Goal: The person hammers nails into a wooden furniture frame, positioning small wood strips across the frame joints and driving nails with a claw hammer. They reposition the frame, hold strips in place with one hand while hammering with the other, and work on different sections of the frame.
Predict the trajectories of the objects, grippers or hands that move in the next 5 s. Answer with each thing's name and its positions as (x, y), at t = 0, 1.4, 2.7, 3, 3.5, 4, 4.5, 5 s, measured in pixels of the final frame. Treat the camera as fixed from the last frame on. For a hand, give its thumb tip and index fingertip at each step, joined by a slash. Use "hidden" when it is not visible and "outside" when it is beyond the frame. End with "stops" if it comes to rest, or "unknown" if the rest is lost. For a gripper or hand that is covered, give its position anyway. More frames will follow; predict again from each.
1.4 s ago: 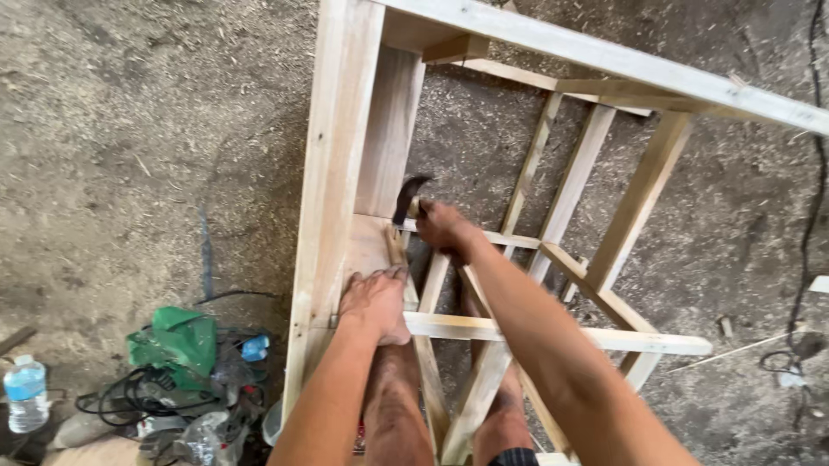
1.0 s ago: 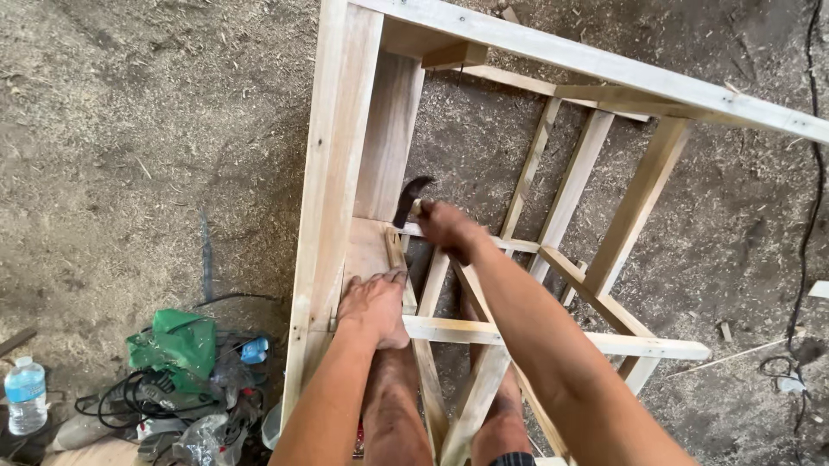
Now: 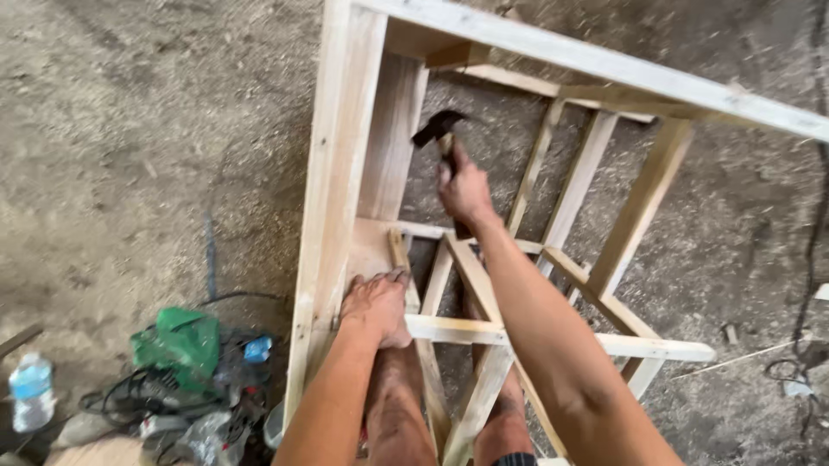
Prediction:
claw hammer: (449, 158) (426, 206) (424, 207) (421, 216) (425, 191) (439, 254) (454, 273) (461, 294)
right hand: (443, 166)/(451, 138) (424, 220)/(423, 212) (421, 209)/(420, 197) (413, 225)/(415, 211) (412, 200)/(415, 186) (413, 266)/(416, 268) (445, 263)/(438, 268) (451, 287)/(447, 287)

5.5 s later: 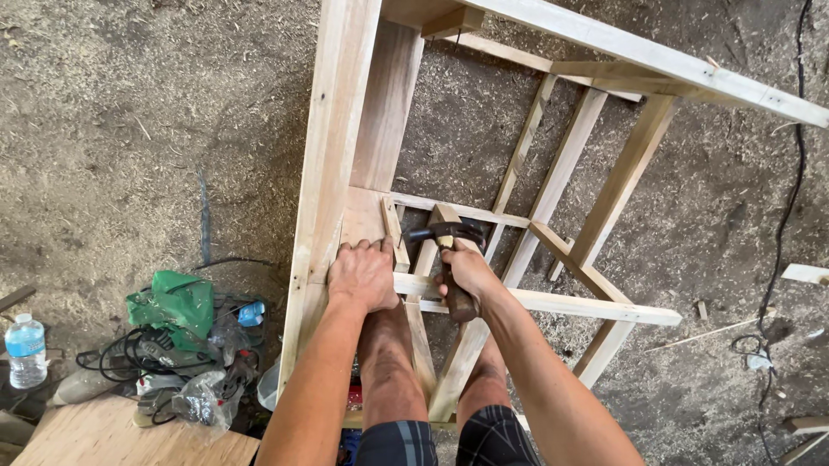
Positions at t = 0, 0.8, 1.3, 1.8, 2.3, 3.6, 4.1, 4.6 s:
claw hammer: (449, 259) (457, 237) (464, 191) (442, 199) (486, 154) (467, 230) (474, 214) (465, 173)
left hand: (380, 296)/(383, 239) (386, 291)/(398, 253) (384, 285)/(401, 268) (387, 286)/(404, 266) (385, 287)/(403, 268) (398, 293)/(394, 266) (403, 246)/(388, 265) (406, 247)/(401, 258)
right hand: (443, 252)/(435, 247) (451, 244)/(463, 206) (456, 210)/(462, 165) (443, 206)/(440, 163) (470, 182)/(479, 142) (464, 239)/(468, 195) (462, 217)/(465, 191) (460, 192)/(463, 154)

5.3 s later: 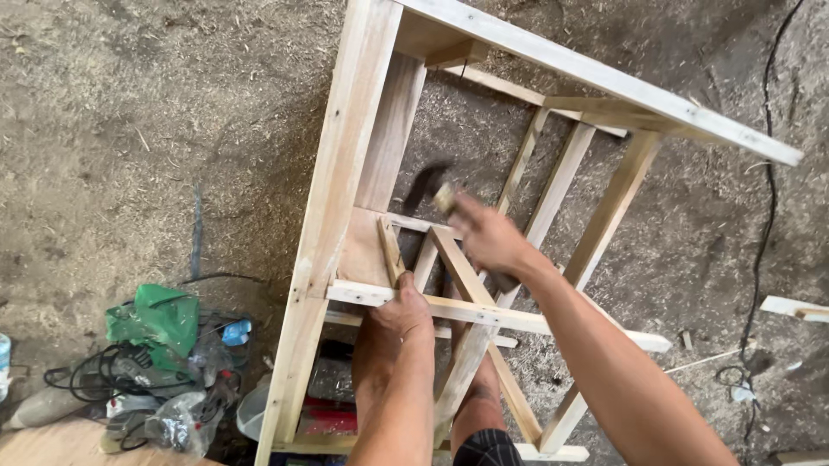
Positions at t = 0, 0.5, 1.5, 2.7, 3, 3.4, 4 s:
claw hammer: (451, 206) (492, 156) (455, 180) (497, 156) (464, 187) (455, 196) (480, 311)
left hand: (403, 266)/(390, 273) (401, 267)/(392, 279) (405, 264)/(391, 276) (399, 264)/(386, 282) (406, 261)/(396, 270) (403, 263)/(398, 281) (365, 327)/(365, 302)
right hand: (456, 215)/(450, 194) (477, 193)/(475, 162) (452, 206)/(455, 172) (485, 187)/(486, 167) (467, 208)/(461, 190) (453, 212)/(460, 174) (479, 351)/(490, 333)

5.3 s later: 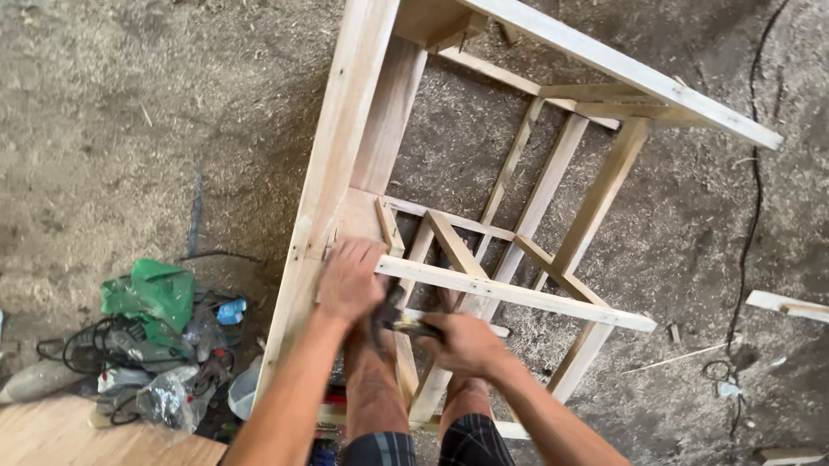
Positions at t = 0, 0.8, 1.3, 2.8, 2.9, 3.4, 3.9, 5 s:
claw hammer: (412, 326) (462, 230) (448, 234) (448, 211) (451, 207) (453, 196) (447, 190) (454, 179)
left hand: (377, 271)/(376, 253) (347, 233)/(358, 200) (343, 252)/(368, 221) (363, 211)/(387, 195) (365, 212)/(389, 195) (362, 211)/(387, 194) (364, 204)/(384, 193) (363, 206)/(381, 189)
right hand: (425, 341)/(423, 324) (455, 228)/(460, 236) (442, 230)/(439, 240) (436, 207)/(434, 181) (441, 202)/(440, 174) (445, 191)/(445, 170) (438, 188)/(446, 185) (460, 178)/(453, 167)

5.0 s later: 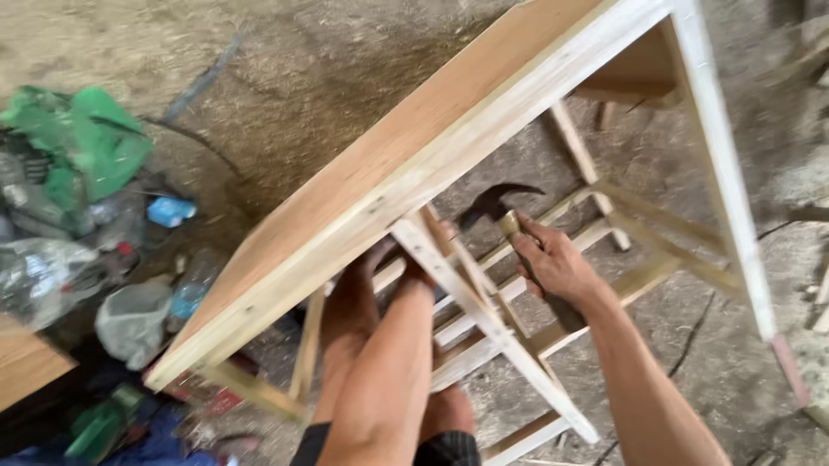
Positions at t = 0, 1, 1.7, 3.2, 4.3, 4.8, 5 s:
claw hammer: (518, 236) (523, 244) (530, 243) (478, 328) (471, 351) (386, 340) (402, 328)
left hand: (399, 203)/(426, 197) (399, 206)/(424, 201) (397, 197)/(426, 192) (417, 283)/(429, 228) (396, 272)/(400, 243) (387, 248)/(403, 242) (386, 250)/(401, 245)
right hand: (529, 239)/(520, 223) (526, 238)/(523, 232) (520, 239)/(531, 217) (485, 313)/(496, 295) (463, 359)/(492, 320) (399, 372)/(385, 336) (413, 351)/(407, 310)

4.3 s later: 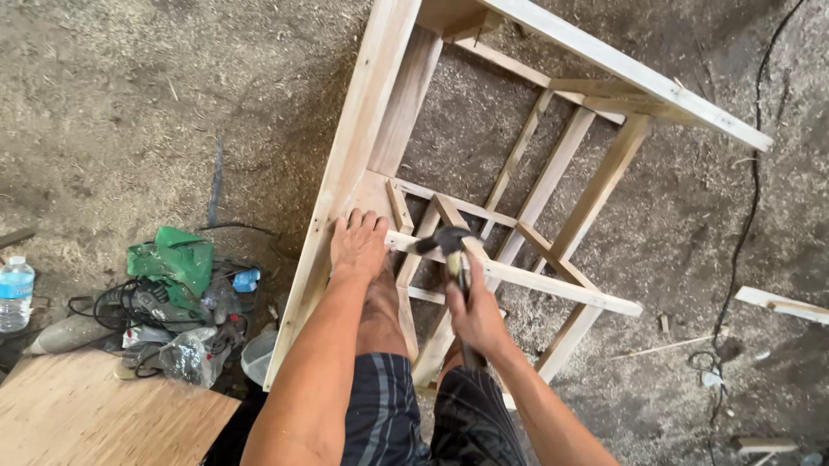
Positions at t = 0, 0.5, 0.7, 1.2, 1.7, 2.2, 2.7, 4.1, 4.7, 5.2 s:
claw hammer: (459, 278) (401, 297) (406, 284) (408, 278) (420, 289) (509, 272) (492, 264) (436, 171) (447, 117) (420, 169)
left hand: (390, 247)/(383, 224) (372, 233)/(384, 223) (373, 234)/(384, 225) (371, 237)/(383, 226) (387, 226)/(391, 214) (393, 246)/(387, 220) (353, 255)/(389, 241) (416, 264)/(400, 206) (404, 257)/(408, 217) (403, 262)/(406, 218)
right hand: (453, 287)/(466, 248) (421, 316)/(400, 295) (421, 297)/(403, 270) (414, 302)/(403, 274) (434, 312)/(429, 282) (494, 281)/(504, 279) (479, 253)/(478, 264) (429, 171)/(429, 148) (436, 137)/(443, 124) (419, 152)/(422, 144)

